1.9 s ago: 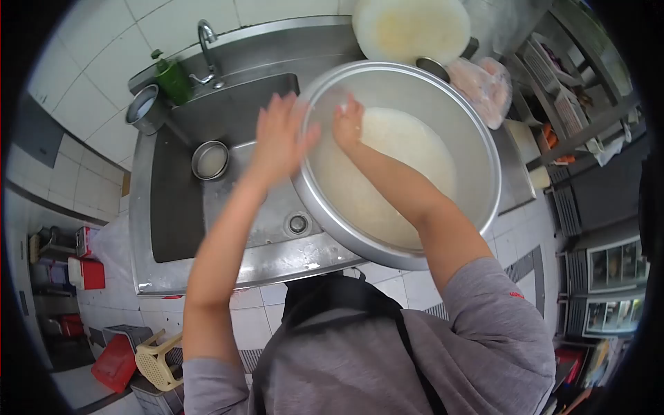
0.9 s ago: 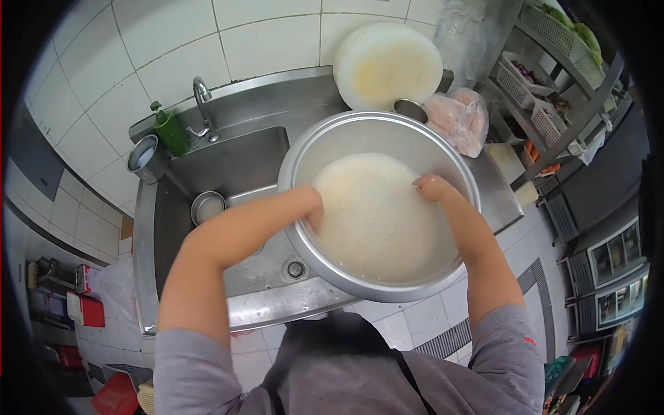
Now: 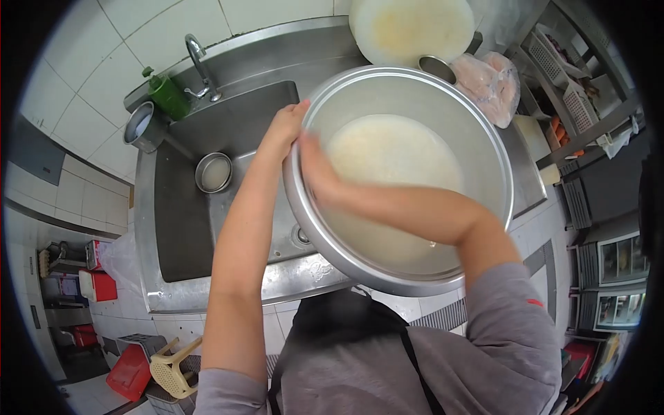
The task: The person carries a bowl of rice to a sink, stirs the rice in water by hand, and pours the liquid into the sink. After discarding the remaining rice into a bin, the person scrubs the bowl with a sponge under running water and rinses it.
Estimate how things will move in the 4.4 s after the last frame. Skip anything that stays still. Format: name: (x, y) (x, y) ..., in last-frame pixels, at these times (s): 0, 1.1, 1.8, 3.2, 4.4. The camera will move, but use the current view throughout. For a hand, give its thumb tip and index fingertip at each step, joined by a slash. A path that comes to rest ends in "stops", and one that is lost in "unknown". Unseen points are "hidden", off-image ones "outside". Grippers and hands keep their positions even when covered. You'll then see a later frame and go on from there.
large aluminium bowl: (399, 179) (401, 181) (400, 177) (397, 175) (386, 173)
left hand: (307, 99)/(310, 112) (321, 108)/(302, 107) (312, 104)/(302, 109) (313, 109)/(300, 112) (327, 103)/(321, 95)
right hand: (317, 134)/(321, 142) (324, 141)/(318, 152) (344, 218)/(339, 220) (324, 156)/(320, 173) (389, 100)/(383, 98)

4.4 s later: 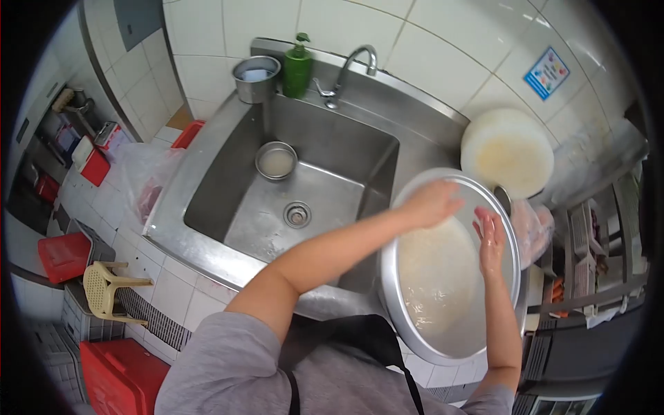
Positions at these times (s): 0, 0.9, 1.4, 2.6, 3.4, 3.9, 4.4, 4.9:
large aluminium bowl: (451, 265) (445, 274) (463, 287) (477, 273) (477, 269) (477, 267) (475, 262) (473, 258)
left hand: (456, 199)/(449, 187) (333, 101)/(334, 95) (420, 195)/(418, 203) (387, 198)/(392, 202) (376, 196)/(383, 203) (365, 197)/(379, 203) (360, 201)/(374, 204) (357, 205)/(368, 208)
right hand: (486, 219)/(479, 214) (508, 331)/(505, 336) (535, 328)/(536, 325) (569, 265)/(571, 255) (565, 256)/(577, 237) (565, 249)/(576, 231) (565, 238)/(580, 209) (565, 227)/(577, 193)

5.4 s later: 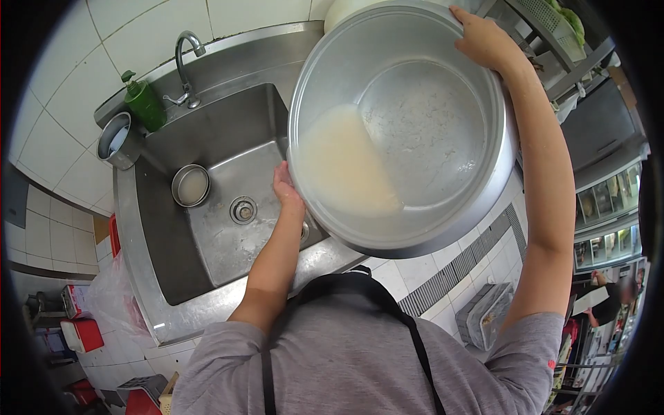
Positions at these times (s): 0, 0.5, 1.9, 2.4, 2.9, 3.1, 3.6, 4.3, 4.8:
large aluminium bowl: (402, 128) (398, 126) (386, 125) stops
left hand: (274, 167)/(287, 160) (278, 169)/(288, 161) (276, 177)/(291, 167) (277, 181)/(290, 173) (280, 180)/(290, 176) (282, 181)/(292, 175) (292, 183)/(303, 172) stops
right hand: (470, 38)/(457, 7) (463, 26)/(453, 7) (429, 12)/outside (424, 14)/outside (428, 15)/outside (431, 17)/outside (440, 21)/outside (435, 19)/outside (440, 20)/outside

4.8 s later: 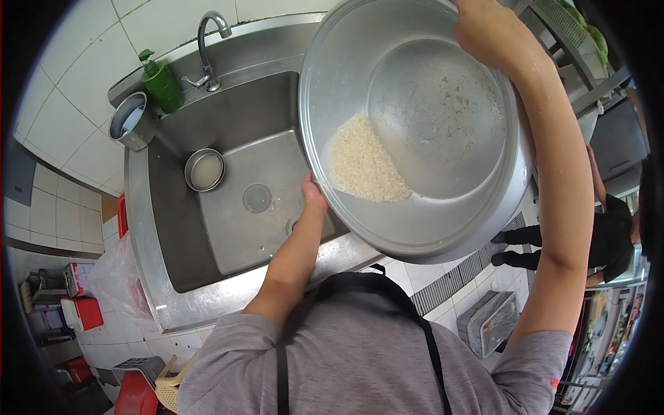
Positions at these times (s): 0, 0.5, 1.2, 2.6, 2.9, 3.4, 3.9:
large aluminium bowl: (415, 124) (415, 124) (412, 122) (413, 124) (414, 125) (455, 139) (480, 215)
left hand: (311, 172)/(322, 162) (309, 170)/(322, 162) (309, 168)/(323, 160) (312, 171)/(326, 163) (312, 171)/(325, 162) (324, 138)/(328, 139) (391, 155)/(390, 151)
right hand: (484, 26)/outside (476, 21)/outside (469, 16)/outside (466, 16)/outside (469, 17)/outside (534, 94)/(531, 79) (542, 226)/(540, 222)

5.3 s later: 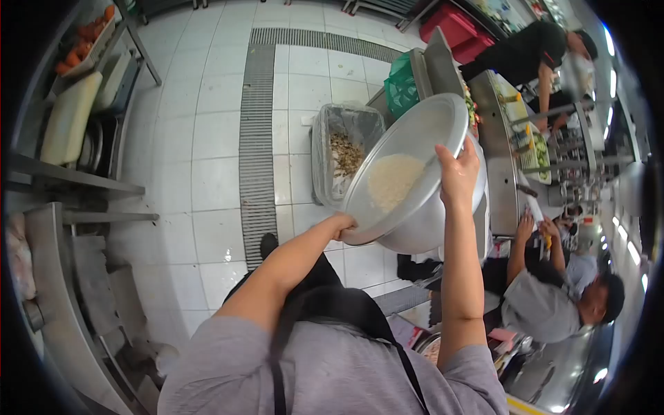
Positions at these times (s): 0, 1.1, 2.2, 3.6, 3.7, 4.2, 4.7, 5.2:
large aluminium bowl: (413, 176) (381, 142) hidden (80, 386) hidden hidden (77, 380) (79, 383)
left hand: (354, 225)/(354, 225) (364, 201)/(363, 208) outside unknown
right hand: (436, 144)/(444, 128) (407, 115)/(409, 100) unknown

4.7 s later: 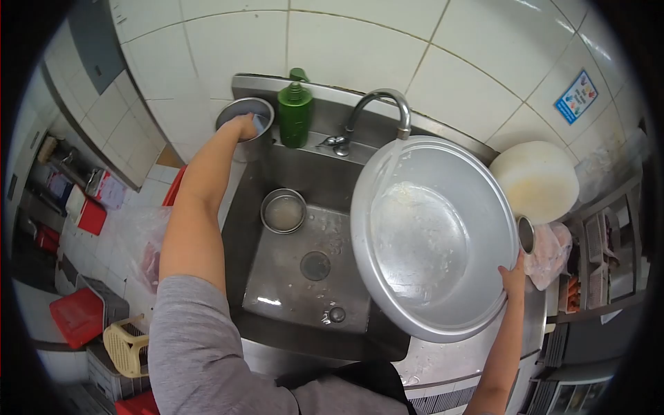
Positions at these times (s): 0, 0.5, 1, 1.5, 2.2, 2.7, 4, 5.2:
large aluminium bowl: (436, 238) (432, 238) (432, 241) (438, 245) (446, 244) (451, 250) (420, 234) (432, 237)
blue and green sponge: (256, 124) (248, 99) (440, 235) (421, 235) (395, 210) (399, 230) (348, 214) (388, 277)
left hand: (249, 129)/(246, 121) (239, 95)/(237, 86) (430, 220)/(441, 204) (381, 184)/(364, 167) (396, 181)/(387, 159) (410, 186)/(397, 171) (340, 173)/(337, 174) (368, 195)/(362, 195)
right hand: (503, 269)/(522, 247) (502, 269)/(523, 247) (496, 272)/(496, 254) (417, 251)/(415, 223) (389, 222)/(393, 214) (396, 231)/(400, 223) (342, 214)/(343, 199) (384, 279)/(371, 268)

